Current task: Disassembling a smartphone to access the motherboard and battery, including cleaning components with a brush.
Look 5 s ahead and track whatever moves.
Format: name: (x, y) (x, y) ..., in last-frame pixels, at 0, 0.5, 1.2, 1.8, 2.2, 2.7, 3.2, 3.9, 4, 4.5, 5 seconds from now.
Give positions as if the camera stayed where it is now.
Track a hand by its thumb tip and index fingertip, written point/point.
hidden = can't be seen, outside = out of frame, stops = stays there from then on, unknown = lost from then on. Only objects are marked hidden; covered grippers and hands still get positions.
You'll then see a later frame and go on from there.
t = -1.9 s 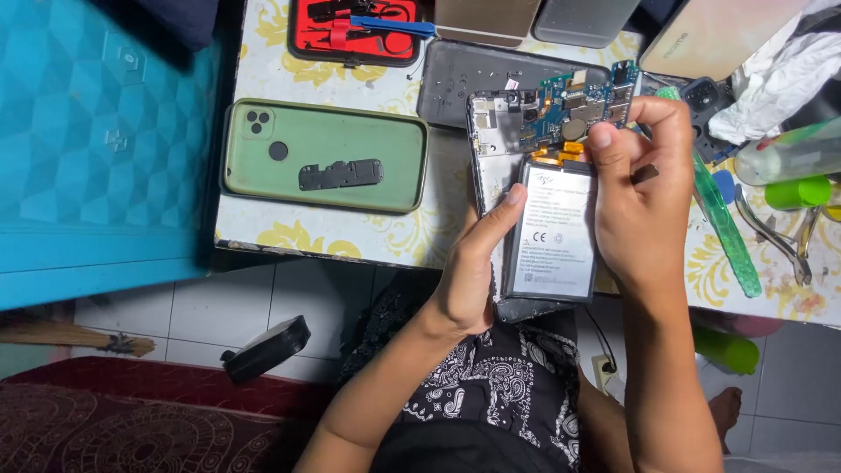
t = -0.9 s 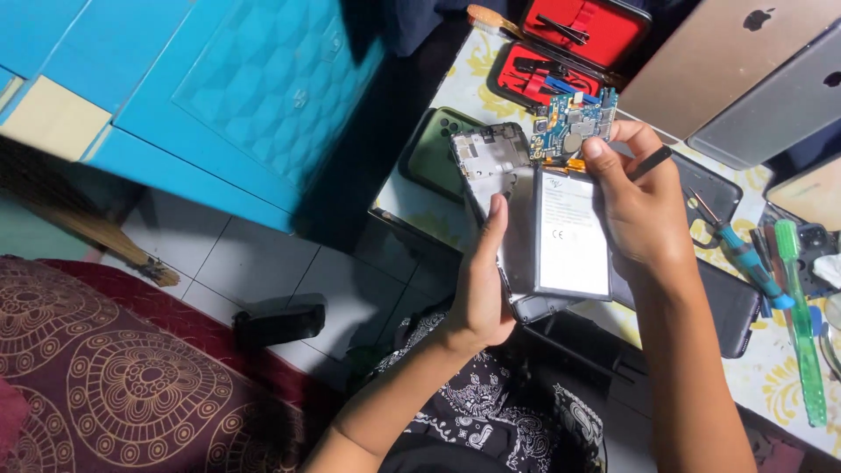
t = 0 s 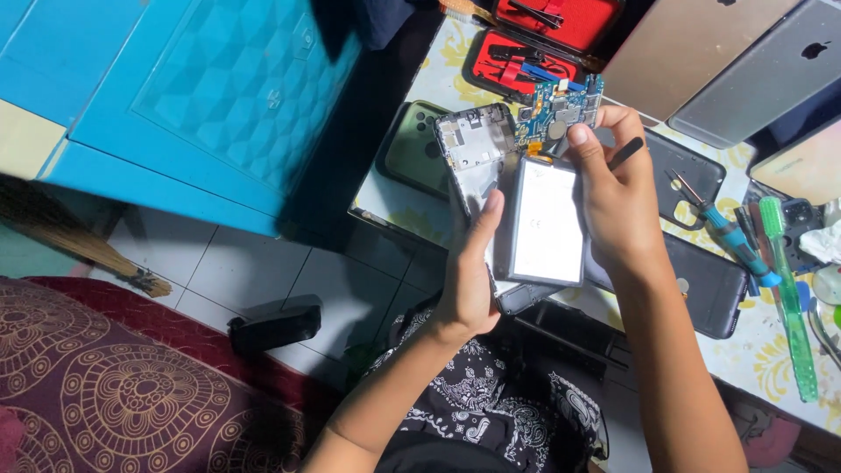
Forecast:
smartphone chassis with flex cable: (489, 187) (492, 201) (490, 188) (494, 187) (453, 200) (420, 206) (433, 207) (437, 210) (436, 210) (537, 233) (682, 287)
blue motherboard with attached battery: (552, 181) (584, 182) (578, 207) (569, 214) (610, 164) (537, 170) (533, 169) (532, 177) (533, 177) (537, 186) (537, 186)
thin black pry tool: (626, 154) (655, 142) (656, 162) (653, 169) (696, 124) (586, 126) hidden hidden hidden hidden (791, 285)
left hand: (505, 178)/(485, 161) (471, 188)/(521, 157) (509, 218)/(488, 161) (506, 214)/(498, 174) (465, 206)/(455, 157) (426, 209)/(414, 165) (438, 210)/(433, 169) (441, 210)/(435, 173) (441, 211)/(435, 173) (535, 248)/(537, 203) (669, 303)/(676, 263)
right hand: (579, 125)/(581, 123) (597, 122)/(593, 117) (592, 145)/(593, 133) (584, 151)/(584, 138) (632, 111)/(638, 99) (548, 122)/(556, 114) (549, 128)/(565, 108) (547, 141)/(557, 135) (547, 142)/(559, 134) (687, 169)/(661, 157) (728, 276)/(735, 276)

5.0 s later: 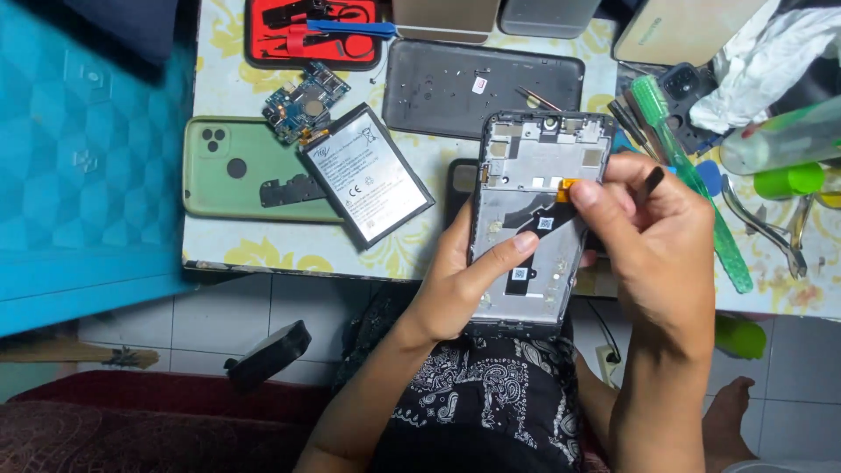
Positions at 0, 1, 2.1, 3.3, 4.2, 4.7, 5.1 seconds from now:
smartphone chassis with flex cable: (536, 221) (569, 227) (573, 244) (543, 214) stops
thin black pry tool: (650, 183) (685, 181) (703, 199) hidden hidden hidden hidden
left hand: (522, 245)/(529, 194) (532, 284)/(548, 201) (524, 313)/(549, 217) (526, 285)/(528, 204) (524, 279)/(534, 190) (527, 267)/(539, 188) (531, 256)/(533, 199)
right hand: (584, 193)/(595, 189) (633, 186)/(635, 204) (640, 212)/(642, 223) (613, 272)/(634, 263) (585, 203)/(604, 174) (589, 199)/(616, 159) (582, 200)/(609, 186)

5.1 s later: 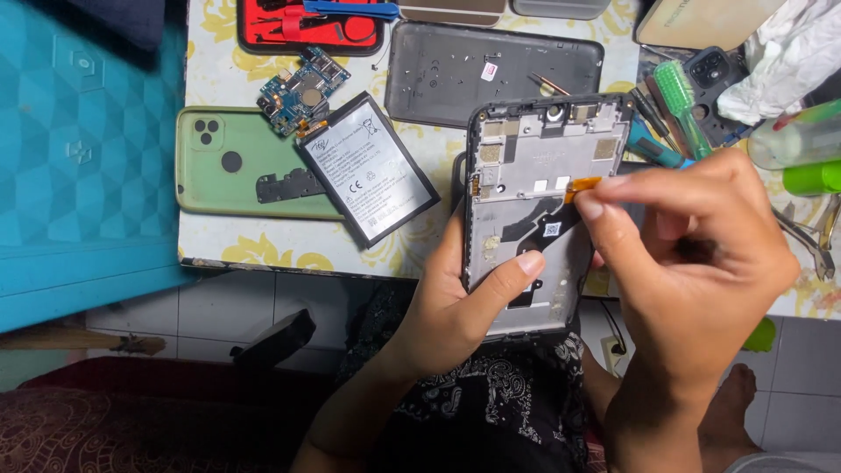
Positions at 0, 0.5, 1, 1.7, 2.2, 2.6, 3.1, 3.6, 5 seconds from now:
smartphone chassis with flex cable: (539, 221) (535, 221) (541, 227) (487, 207) (496, 218) (501, 207) (515, 208) (517, 210) (522, 220)
thin black pry tool: hidden hidden (655, 283) (634, 177) (636, 161) (641, 204) stops
green toothbrush: (686, 118) (686, 118) (686, 118) (686, 118) (686, 118) (758, 164) (759, 159) (624, 260) (611, 206)
left hand: (523, 271)/(525, 201) (520, 270)/(522, 202) (525, 278)/(534, 212) (486, 244)/(485, 162) (504, 242)/(505, 165) (507, 232)/(511, 155) (462, 178)/(551, 158) (398, 179)/(510, 134) (421, 182)/(543, 153)
right hand: (583, 200)/(615, 185) (580, 193)/(643, 178) (595, 202)/(603, 193) (632, 203)/(617, 161) (642, 190)/(630, 161) (715, 195)/(755, 163) (745, 190)/(781, 147) (652, 263)/(633, 249) (652, 229)/(640, 192)

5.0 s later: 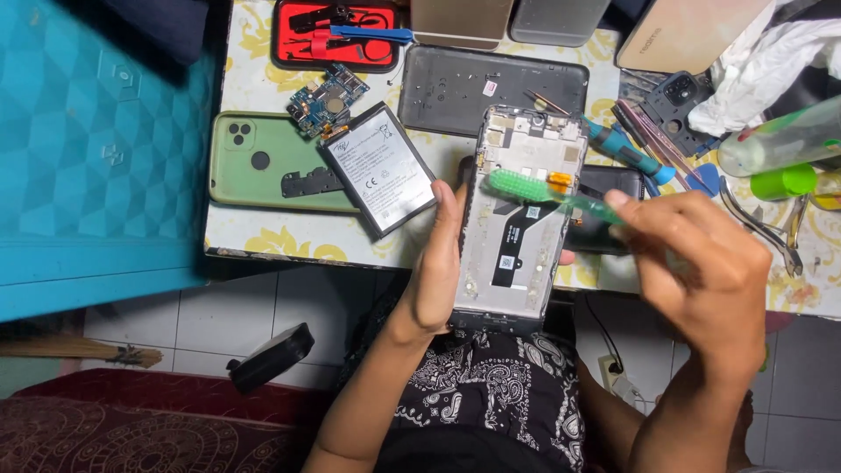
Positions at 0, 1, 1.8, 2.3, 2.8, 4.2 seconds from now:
smartphone chassis with flex cable: (518, 219) (533, 244) (534, 244) (536, 242) (534, 241) (522, 243)
green toothbrush: (591, 206) (636, 168) (616, 211) (682, 183) (683, 182) (681, 191)
left hand: (434, 184)/(535, 165) (518, 258)/(534, 206) (516, 264)/(533, 216) (522, 266)/(539, 216) (518, 262)/(534, 211) (511, 260)/(530, 195)
right hand: (632, 234)/(619, 200) (669, 196)/(651, 164) (649, 219)/(638, 205) (708, 205)/(709, 185) (702, 201)/(710, 186) (699, 214)/(710, 196)

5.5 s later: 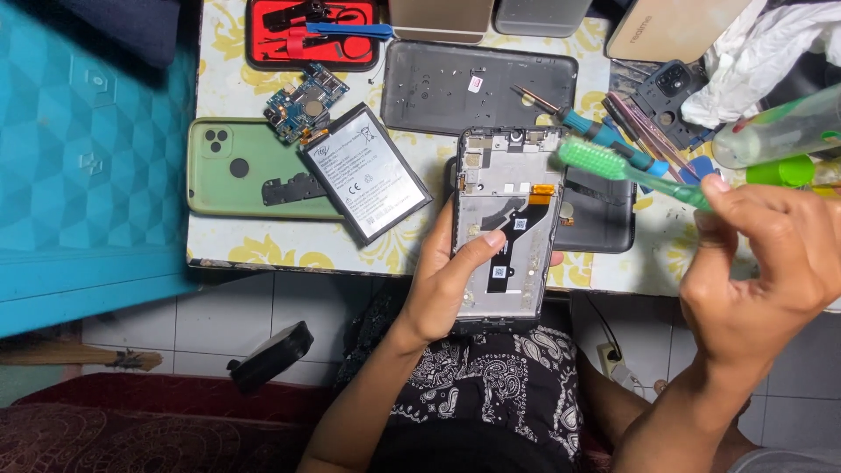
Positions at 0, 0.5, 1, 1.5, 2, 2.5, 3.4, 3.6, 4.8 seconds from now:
green toothbrush: (664, 185) (683, 208) (544, 237) (544, 232) (556, 229) (520, 227) (576, 233) (566, 239) (546, 226)
left hand: (496, 248)/(510, 181) (493, 243)/(507, 178) (485, 232)/(490, 185) (487, 235)/(488, 176) (490, 234)/(496, 181) (494, 237)/(497, 184) (492, 240)/(500, 195) stops
right hand: (717, 213)/(708, 193) (674, 242)/(719, 228) (559, 282)/(565, 250) (569, 282)/(567, 243) (578, 275)/(576, 246) (554, 282)/(539, 235) (586, 274)/(598, 245) (580, 276)/(588, 248) (578, 285)/(567, 239)

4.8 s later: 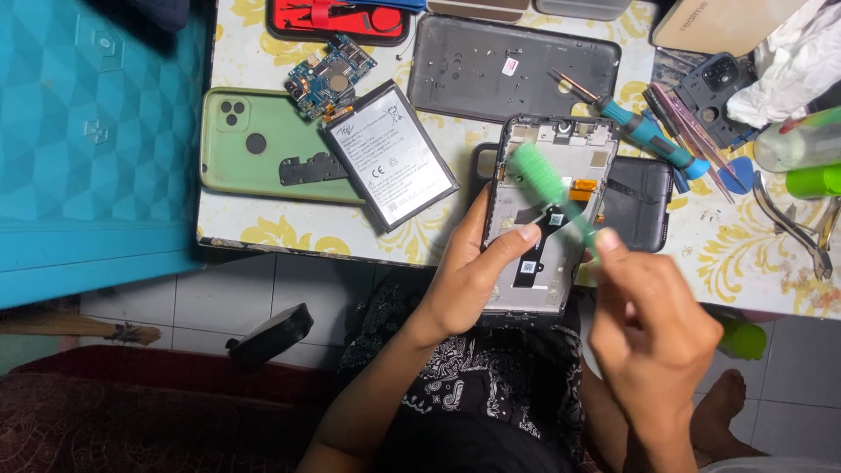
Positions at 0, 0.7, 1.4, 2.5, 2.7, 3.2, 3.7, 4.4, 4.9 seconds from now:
smartphone chassis with flex cable: (545, 219) (540, 220) (545, 222) (547, 222) (553, 221) (533, 219) stops
green toothbrush: (581, 223) (716, 200) (579, 223) (563, 220) (675, 190) (606, 211) (631, 224) (770, 173) (760, 162)
left hand: (525, 234)/(540, 191) (523, 237)/(534, 179) (526, 239)/(536, 186) (529, 238)/(538, 186) (537, 243)/(550, 193) (524, 234)/(534, 175) (519, 234)/(531, 177) (520, 231)/(537, 162) (520, 230)/(526, 155)
right hand: (609, 288)/(604, 239) (700, 248)/(730, 219) (610, 290)/(605, 240) (596, 282)/(587, 237) (674, 243)/(700, 210) (629, 261)/(628, 213) (650, 273)/(656, 239) (754, 220)/(801, 182) (759, 210)/(787, 169)

